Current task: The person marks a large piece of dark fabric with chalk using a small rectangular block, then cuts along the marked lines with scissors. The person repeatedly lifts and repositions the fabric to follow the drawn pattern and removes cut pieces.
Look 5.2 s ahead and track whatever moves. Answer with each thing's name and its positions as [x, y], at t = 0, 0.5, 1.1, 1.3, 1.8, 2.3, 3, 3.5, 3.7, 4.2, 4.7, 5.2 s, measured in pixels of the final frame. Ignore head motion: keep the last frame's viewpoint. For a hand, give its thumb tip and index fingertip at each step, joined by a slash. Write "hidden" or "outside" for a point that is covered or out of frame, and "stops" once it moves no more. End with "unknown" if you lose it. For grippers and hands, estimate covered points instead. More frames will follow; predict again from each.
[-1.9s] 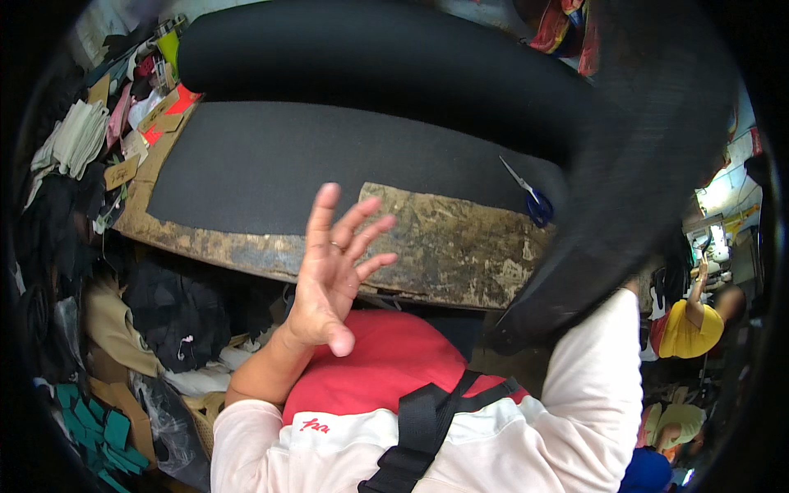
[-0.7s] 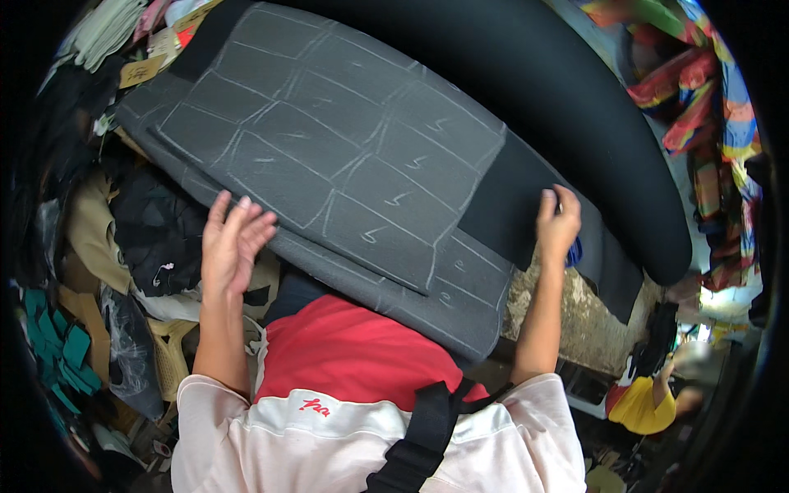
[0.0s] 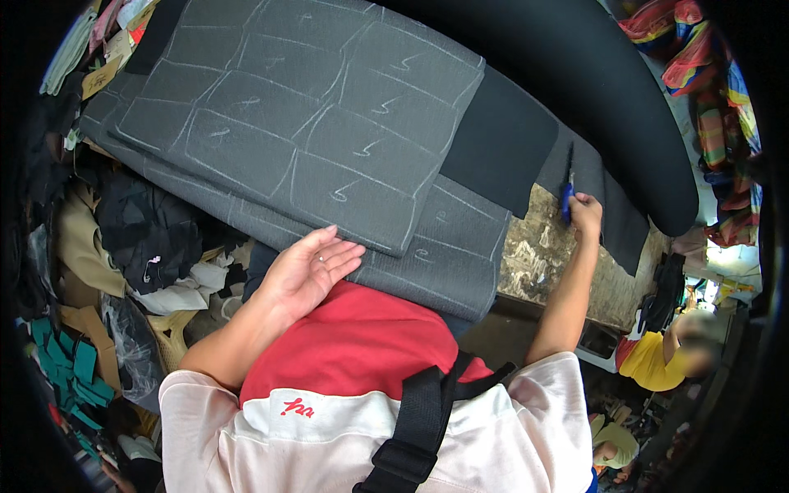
blue-handled scissors: [568, 189] [478, 302] [458, 287] [460, 287] [441, 281] [426, 272] [399, 246] [402, 241] [399, 236] [385, 237] [345, 217] [342, 219]
chalk-marked dark gray fabric: [302, 129] [313, 128] [309, 133] [309, 133] [309, 138] [309, 147] [305, 139] [290, 135] [288, 134] [294, 128] [289, 124] [272, 125]
thin gray fabric strip: hidden hidden hidden hidden hidden hidden hidden hidden hidden [331, 255] [326, 263] [290, 249]
left hand: [334, 226]/[342, 236] [379, 246]/[381, 245] [385, 256]/[389, 251] [386, 257]/[390, 251] [392, 264]/[394, 255] [398, 266]/[401, 257] [410, 271]/[409, 258] [308, 216]/[319, 231] [310, 222]/[316, 239] [321, 241]/[326, 248] [325, 259]/[322, 267] [243, 206]/[248, 217]
right hand: [565, 197]/[573, 194] [493, 336]/[483, 310] [477, 329]/[469, 299] [473, 326]/[469, 300] [449, 318]/[465, 297] [421, 309]/[442, 287] [387, 293]/[394, 263] [374, 281]/[390, 268] [377, 275]/[380, 263] [351, 284]/[360, 259] [307, 268]/[318, 240] [291, 255]/[314, 246]

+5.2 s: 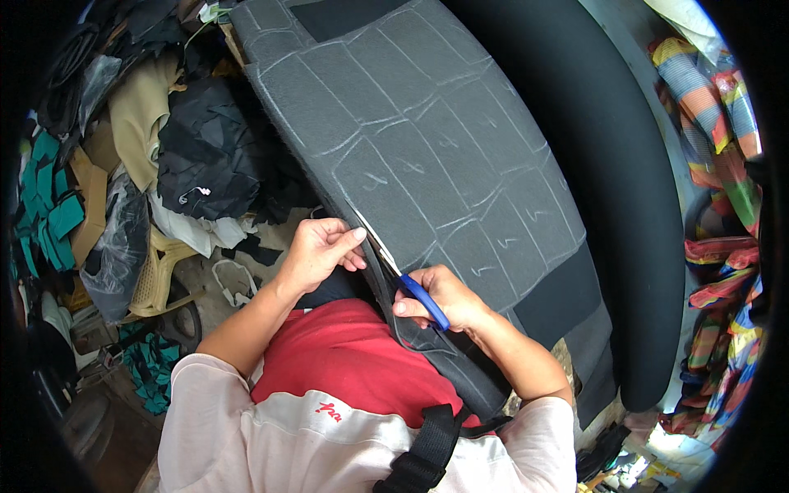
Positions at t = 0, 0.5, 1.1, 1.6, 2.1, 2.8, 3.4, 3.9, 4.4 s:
blue-handled scissors: [402, 279] [352, 224] [299, 168] [280, 151] [250, 129] [225, 91] [221, 75] [584, 320] [580, 359]
chalk-marked dark gray fabric: [425, 185] [423, 176] [422, 171] [422, 164] [414, 151] [416, 140] [419, 163] [419, 163] [454, 204]
thin gray fabric strip: [383, 298] [376, 299] [365, 294] [366, 293] [339, 263] [308, 255] [302, 265] [328, 288] [330, 261]
left hand: [363, 236]/[359, 246] [361, 242]/[355, 253] [360, 258]/[363, 251] [359, 257]/[361, 255] [293, 151]/[280, 145] [290, 154]/[275, 146] [282, 180]/[277, 171] [319, 172]/[313, 169] [353, 115]/[354, 111]
right hand: [389, 308]/[401, 306] [363, 273]/[384, 273] [324, 233]/[350, 235] [335, 230]/[349, 242] [315, 206]/[338, 217] [277, 169]/[304, 180] [269, 137]/[300, 155] [565, 317]/[567, 328] [562, 356]/[568, 361]

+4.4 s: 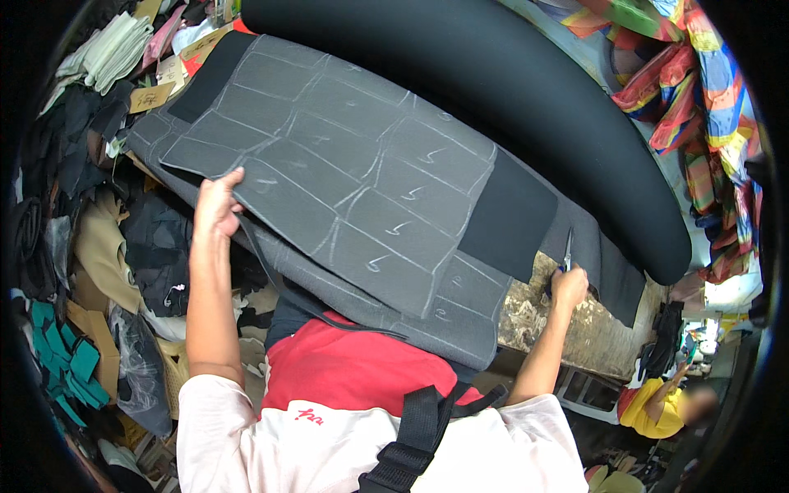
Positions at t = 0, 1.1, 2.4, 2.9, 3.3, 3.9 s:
chalk-marked dark gray fabric: [351, 191] [341, 188] [338, 190] [335, 178] [308, 174] [291, 185]
thin gray fabric strip: [284, 290] [277, 278] hidden [294, 287] [311, 327] [305, 336]
left hand: [240, 169]/[242, 165] [228, 144]/[245, 146] [321, 319]/[333, 269] [326, 266]/[329, 260] [289, 281]/[302, 285] [282, 317]/[283, 316]
right hand: [557, 270]/[566, 271] [448, 279]/[444, 263] [480, 350]/[471, 326] [376, 255]/[359, 255] [387, 247]/[379, 181] [408, 239]/[361, 186]

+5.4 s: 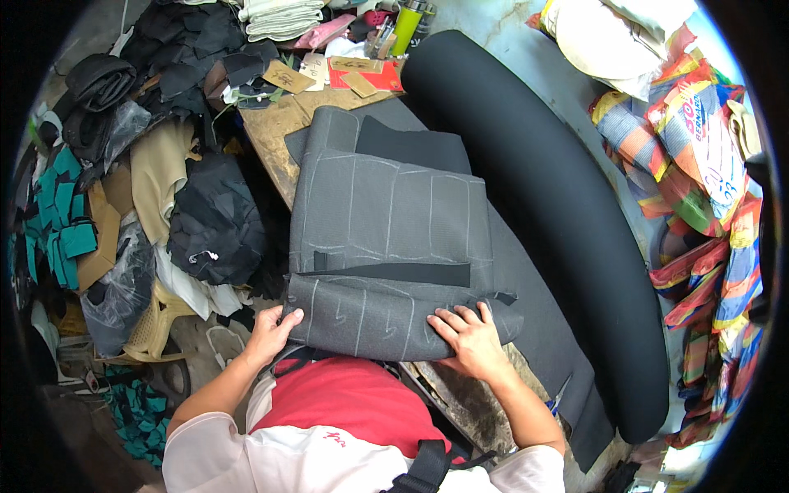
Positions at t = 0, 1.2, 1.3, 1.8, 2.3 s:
chalk-marked dark gray fabric: [388, 246] [391, 220] [390, 211] [390, 190] [385, 182]
left hand: [300, 311]/[303, 318] [338, 181]/[301, 160] [338, 169]/[308, 151] [352, 155]/[322, 140] [358, 151]/[339, 145]
right hand: [440, 361]/[432, 317] [423, 340]/[415, 298] [417, 331]/[408, 286] [407, 314]/[400, 268] [395, 305]/[393, 256]

